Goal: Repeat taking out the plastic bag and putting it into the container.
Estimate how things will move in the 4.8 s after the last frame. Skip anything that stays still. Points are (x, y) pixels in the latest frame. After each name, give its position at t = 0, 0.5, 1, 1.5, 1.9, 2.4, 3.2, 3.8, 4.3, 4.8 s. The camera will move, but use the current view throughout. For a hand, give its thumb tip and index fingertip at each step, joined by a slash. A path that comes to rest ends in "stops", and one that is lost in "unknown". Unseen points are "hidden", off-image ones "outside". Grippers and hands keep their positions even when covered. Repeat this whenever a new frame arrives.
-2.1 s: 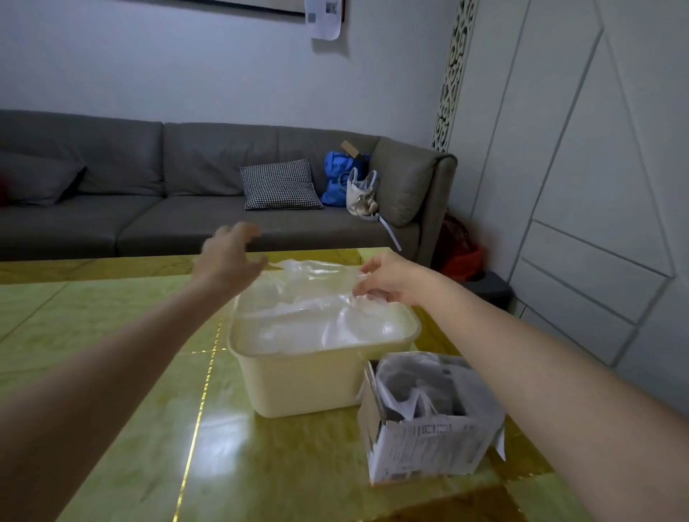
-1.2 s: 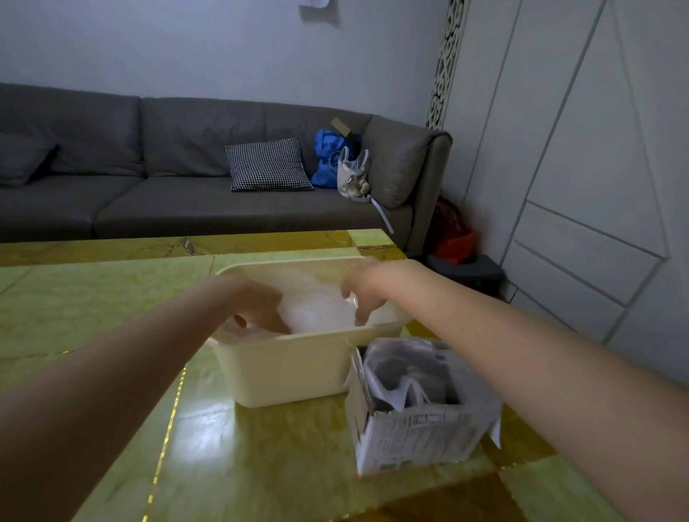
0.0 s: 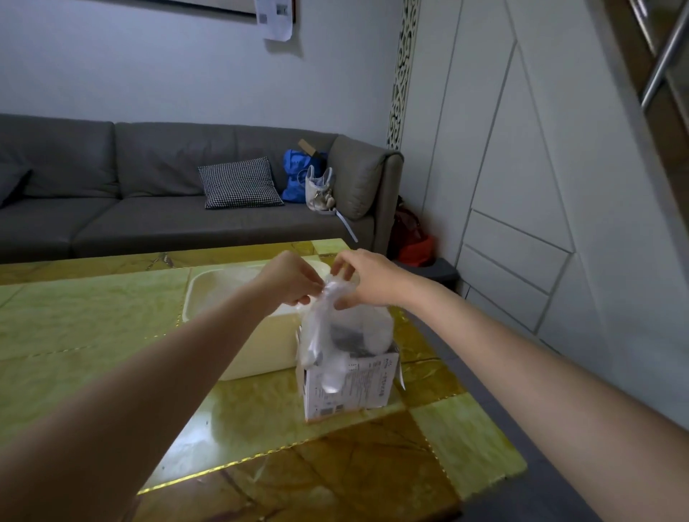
thin translucent plastic bag: (336, 320) (314, 272) (349, 271) (292, 241) (274, 290) (264, 275) (274, 303) (266, 302) hidden hidden
left hand: (325, 288)/(323, 288) (302, 209)/(299, 208) (326, 257)/(329, 250) (283, 243)/(286, 244) (271, 261)/(293, 234) (238, 246)/(240, 248) (252, 315)/(264, 299) (282, 282)/(289, 280) (326, 301)/(321, 302) (355, 302)/(344, 292)
right hand: (330, 305)/(330, 277) (356, 342)/(360, 334) (319, 237)/(330, 254) (357, 189)/(366, 193) (284, 266)/(280, 236) (296, 262)/(297, 238) (279, 299)/(273, 278) (313, 300)/(337, 310) (335, 307)/(348, 292) (340, 318)/(340, 300)

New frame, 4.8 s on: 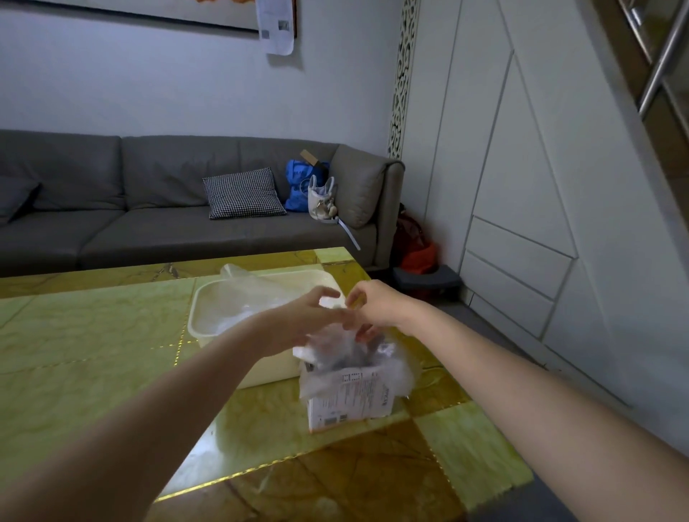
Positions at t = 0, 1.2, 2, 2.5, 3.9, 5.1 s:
thin translucent plastic bag: (339, 342) (280, 265) (288, 247) (279, 234) (272, 319) hidden
left hand: (357, 312)/(345, 302) (251, 310)/(260, 290) (261, 227)/(262, 224) (246, 220)/(248, 205) (254, 331)/(255, 305) (328, 312)/(319, 301)
right hand: (343, 327)/(342, 309) (312, 236)/(312, 249) (332, 210)/(341, 227) (321, 238)/(327, 224) (300, 336)/(297, 318) (347, 298)/(357, 314)

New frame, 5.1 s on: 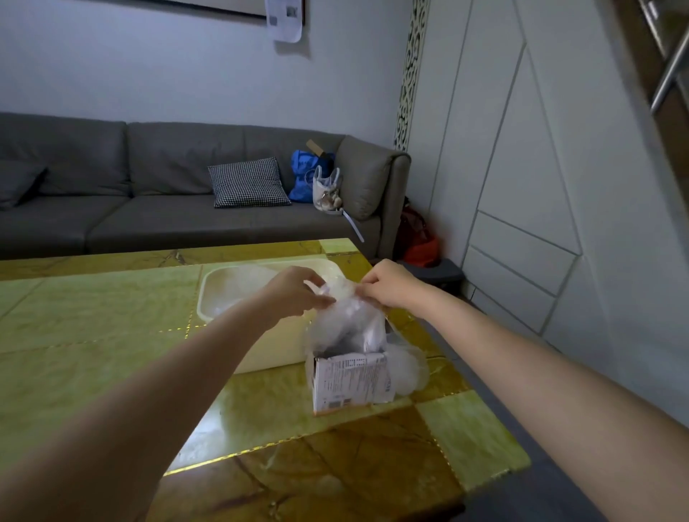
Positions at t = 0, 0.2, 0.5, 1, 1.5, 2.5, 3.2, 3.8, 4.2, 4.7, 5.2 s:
thin translucent plastic bag: (347, 317) (358, 310) (382, 245) (326, 230) (295, 237) (286, 296) (275, 299) hidden hidden hidden hidden
thin translucent plastic bag: hidden hidden hidden hidden hidden hidden hidden (334, 330) (338, 322) (352, 309) (371, 240)
left hand: (336, 300)/(327, 289) (328, 309)/(317, 311) (321, 318)/(312, 313) (335, 227)/(344, 234) (270, 224)/(277, 228) (263, 311)/(277, 287) (284, 276)/(286, 277) (330, 287)/(317, 301) (356, 300)/(346, 285) (336, 287)/(329, 278) (359, 327)/(363, 321)
right hand: (354, 286)/(364, 302) (384, 277)/(377, 288) (399, 228)/(398, 228) (336, 204)/(342, 220) (337, 229)/(339, 224) (290, 303)/(290, 279) (303, 281)/(318, 283) (334, 319)/(349, 303) (345, 306)/(352, 301) (375, 301)/(381, 296) (383, 249)/(397, 223)

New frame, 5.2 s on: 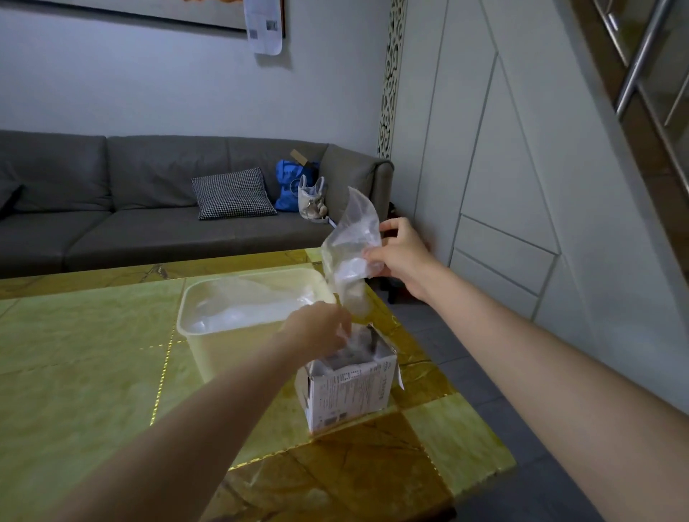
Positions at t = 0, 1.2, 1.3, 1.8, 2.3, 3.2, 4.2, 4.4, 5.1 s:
thin translucent plastic bag: (351, 248) (272, 256) (263, 245) (263, 288) (277, 308) hidden hidden hidden hidden
thin translucent plastic bag: hidden hidden hidden hidden hidden (338, 341) (241, 252) (226, 235) (270, 305)
left hand: (342, 335)/(346, 329) (238, 230)/(250, 237) (217, 222)/(222, 231) (262, 263)/(256, 248) (266, 319)/(265, 296) (330, 329)/(327, 324) (211, 214)/(203, 193) (212, 221)/(201, 196) (250, 324)/(255, 299)
right hand: (362, 256)/(376, 230) (292, 233)/(292, 236) (292, 229)/(294, 232) (293, 267)/(294, 271) (281, 306)/(272, 288) (339, 338)/(347, 332) (249, 197)/(249, 206) (255, 194)/(254, 202) (272, 292)/(266, 275)

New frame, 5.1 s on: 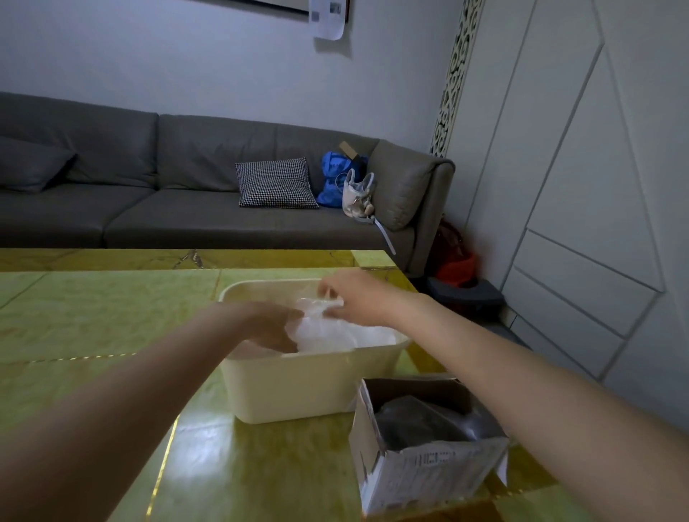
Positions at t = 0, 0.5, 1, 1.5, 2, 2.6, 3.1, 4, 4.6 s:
thin translucent plastic bag: (326, 326) (314, 326) (268, 332) hidden hidden hidden hidden hidden hidden
thin translucent plastic bag: hidden hidden hidden (450, 396) (457, 406) (414, 309) (404, 304) (368, 296) (304, 292)
left hand: (296, 345)/(302, 310) (283, 346)/(286, 297) (394, 372)/(398, 357) (406, 364)/(409, 351) (428, 368)/(407, 357) (368, 250)/(375, 263) (347, 260)/(361, 268) (306, 241)/(309, 251) (251, 242)/(243, 255)
right hand: (328, 307)/(321, 284) (340, 328)/(346, 303) (433, 417)/(441, 417) (432, 372)/(421, 337) (419, 364)/(428, 341) (424, 370)/(424, 334) (411, 255)/(409, 262) (376, 232)/(378, 236) (346, 229)/(344, 237)

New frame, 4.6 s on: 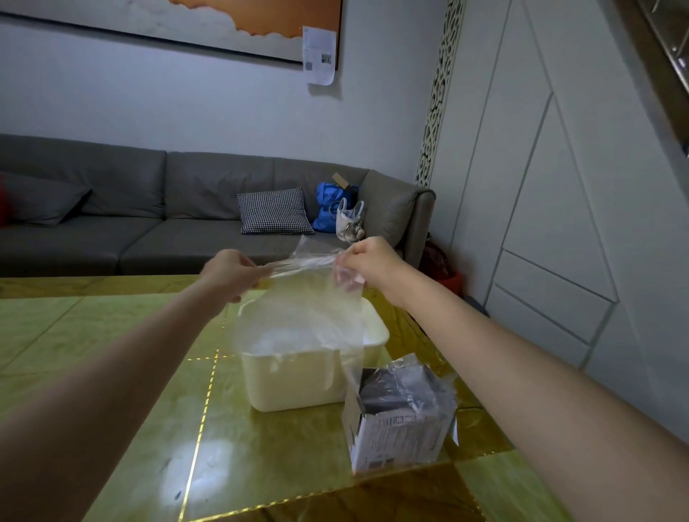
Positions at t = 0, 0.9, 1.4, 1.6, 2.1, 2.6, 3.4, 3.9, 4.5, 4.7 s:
thin translucent plastic bag: (307, 301) (322, 334) (310, 335) hidden hidden hidden hidden hidden hidden hidden
thin translucent plastic bag: hidden hidden (411, 387) (409, 385) (405, 344) (389, 323) (383, 322) (390, 317) (305, 282) (312, 305)
left hand: (267, 268)/(261, 278) (304, 345)/(306, 329) (309, 287)/(314, 286) (357, 321)/(361, 315) (388, 319)/(389, 325) (365, 294)/(377, 301) (370, 292)/(383, 299) (413, 302)/(404, 300) (258, 275)/(261, 277) (238, 257)/(233, 249)
right hand: (335, 258)/(334, 263) (330, 300)/(321, 301) (343, 314)/(354, 313) (375, 364)/(401, 356) (388, 308)/(393, 303) (404, 329)/(420, 331) (389, 280)/(389, 287) (369, 260)/(397, 271) (337, 263)/(342, 253) (339, 295)/(345, 287)

